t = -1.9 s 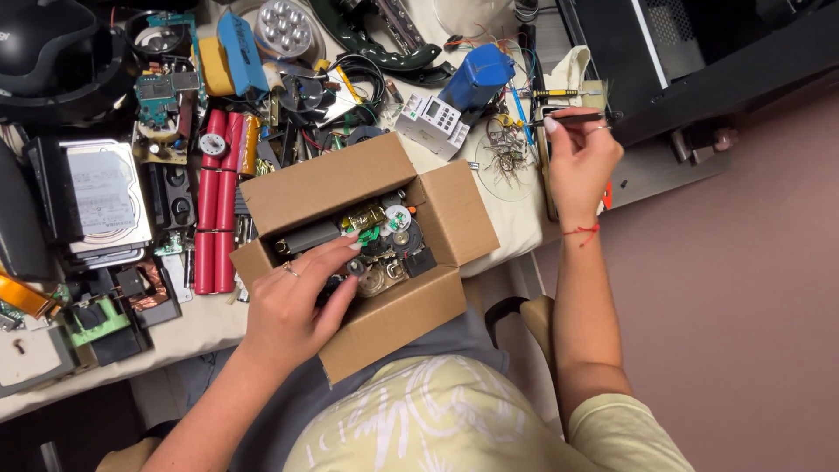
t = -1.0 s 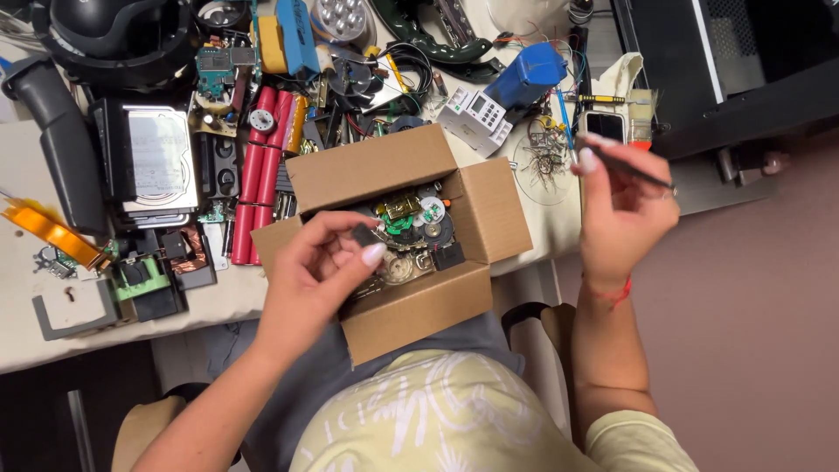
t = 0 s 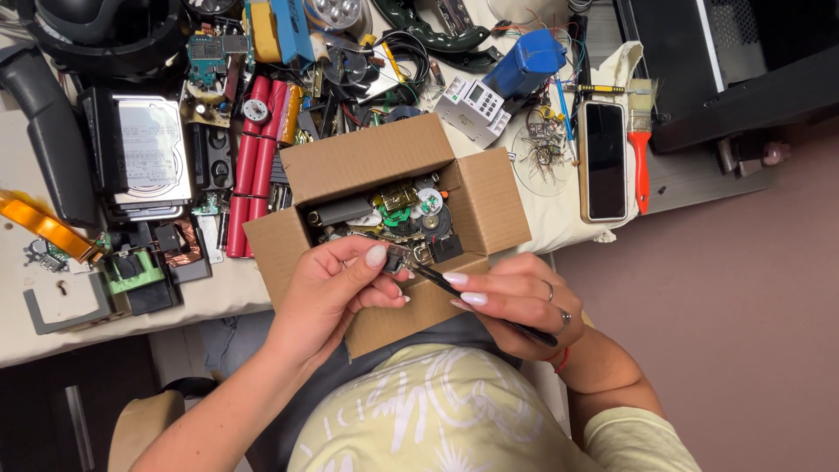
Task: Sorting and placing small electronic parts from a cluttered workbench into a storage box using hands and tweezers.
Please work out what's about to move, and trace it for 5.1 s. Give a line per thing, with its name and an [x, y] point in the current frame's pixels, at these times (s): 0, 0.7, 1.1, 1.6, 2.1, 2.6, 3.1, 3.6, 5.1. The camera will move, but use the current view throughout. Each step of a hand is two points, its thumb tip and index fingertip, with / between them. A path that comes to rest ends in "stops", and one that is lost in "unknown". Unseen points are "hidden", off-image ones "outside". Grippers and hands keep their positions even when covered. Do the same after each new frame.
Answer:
black tweezers: [482, 303] [476, 312] [479, 302] [481, 297] [523, 297] [631, 119] [619, 116] [689, 156] [491, 229]
small dark electronic component: [395, 260] [390, 252] [394, 254] [397, 256] [391, 246] [372, 258] [378, 258] [397, 269] hidden
left hand: [379, 254]/[398, 256] [374, 251]/[394, 253] [379, 252]/[394, 247] [387, 263]/[396, 248] [381, 251]/[391, 239] [347, 240]/[378, 255] [349, 242]/[381, 257] [381, 264]/[407, 258] [403, 271]/[404, 261]
right hand: [461, 300]/[470, 305] [459, 307]/[464, 316] [455, 297]/[467, 301] [456, 295]/[469, 298] [472, 280]/[491, 286] [613, 112]/[621, 113] [606, 111]/[618, 110] [678, 138]/[695, 147] [461, 240]/[469, 230]

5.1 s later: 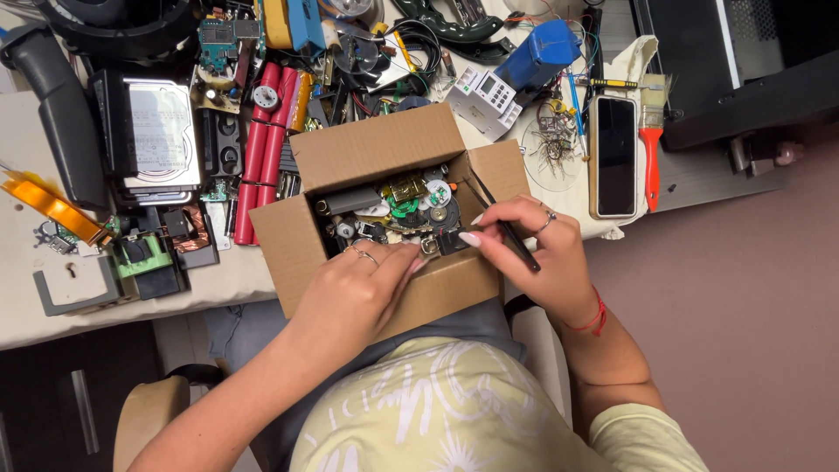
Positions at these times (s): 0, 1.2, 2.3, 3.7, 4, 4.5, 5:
cardboard box: [389, 218] [408, 231] [400, 264] [414, 281] stops
black tweezers: [502, 224] hidden [559, 165] [353, 162] [350, 154] [360, 157] [362, 159]
left hand: [413, 264]/[414, 254] [368, 316]/[378, 199] [373, 354]/[329, 242] [389, 366]/[365, 275] [386, 369]/[366, 277] stops
right hand: [472, 235]/[481, 225] [523, 195]/[529, 202] [545, 169]/[558, 161] [350, 186]/[338, 168] [346, 176]/[339, 156] [356, 174]/[351, 156] [355, 175]/[353, 158]

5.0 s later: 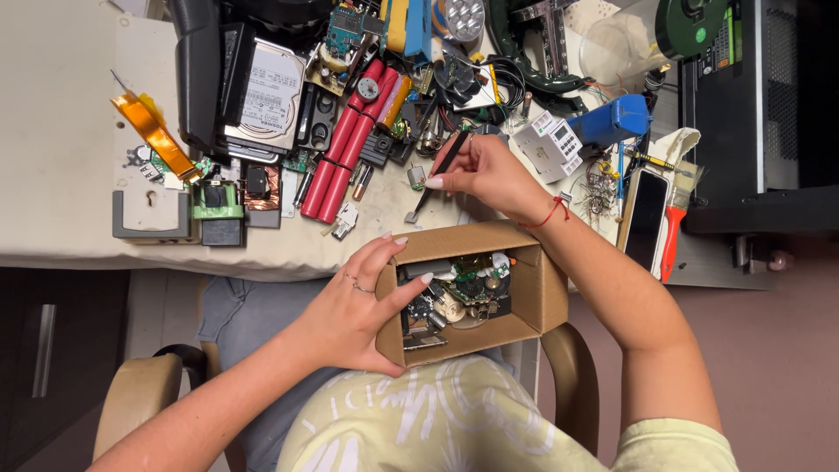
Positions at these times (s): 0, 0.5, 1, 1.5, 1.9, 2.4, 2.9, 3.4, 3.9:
cardboard box: [463, 292] [463, 292] [462, 299] [468, 320] [468, 327] [469, 327] [470, 324] [461, 310] [461, 312]
black tweezers: [440, 172] [556, 146] [534, 262] [542, 204] [530, 215] [518, 213] [556, 214] [466, 294] [540, 220]
small white square piece: hidden hidden [472, 226] [472, 226] [472, 226] [473, 226] [497, 226] hidden hidden
left hand: [412, 371]/[430, 280] [414, 366]/[417, 257] [422, 379]/[406, 303] [425, 384]/[409, 319] [425, 388]/[412, 323] [423, 393]/[411, 321] [425, 390]/[408, 322] [422, 377]/[402, 310] [415, 378]/[398, 313]
right hand: [431, 185]/[431, 169] [531, 158]/[541, 142] [513, 277]/[517, 258] [528, 213]/[540, 196] [525, 215]/[530, 212] [513, 213]/[516, 212] [547, 212]/[557, 205] [461, 299]/[472, 291] [530, 221]/[545, 213]

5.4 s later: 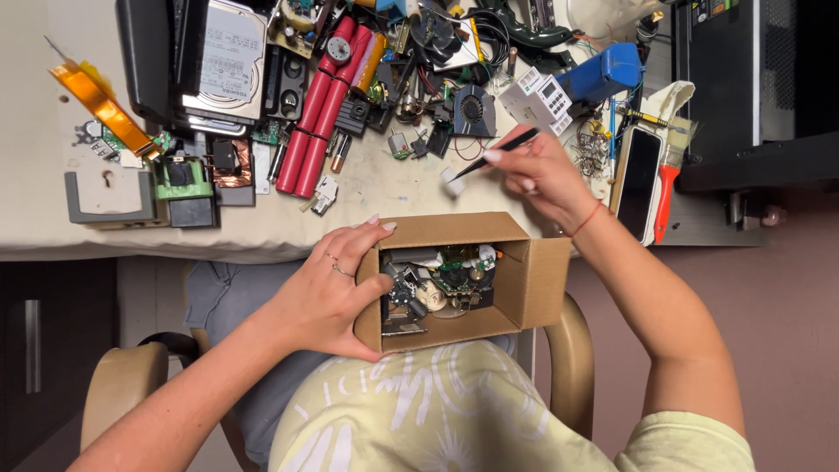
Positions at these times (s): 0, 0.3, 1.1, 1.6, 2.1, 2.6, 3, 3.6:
cardboard box: [450, 283] [429, 238] [426, 232] [429, 229] [443, 228] [442, 234] [437, 204] [437, 221]
black tweezers: [496, 153] [555, 149] [465, 271] [609, 263] [572, 265] [560, 243] [550, 225] [527, 190]
small white rectangular piece: [452, 184] [488, 176] hidden hidden hidden hidden hidden hidden
left hand: [401, 359]/[382, 284] [400, 317]/[365, 255] [394, 334]/[370, 226] [356, 312]/[273, 217] [368, 302]/[375, 257] [383, 327]/[412, 257] [392, 251]/[379, 210] [388, 229]/[333, 155]
right hand: [492, 160]/[499, 156] [542, 153]/[554, 143] [444, 279]/[443, 270] [617, 237]/[586, 255] [555, 259]/[551, 229] [515, 285]/[500, 239] [503, 241]/[517, 176] [498, 234]/[514, 147]

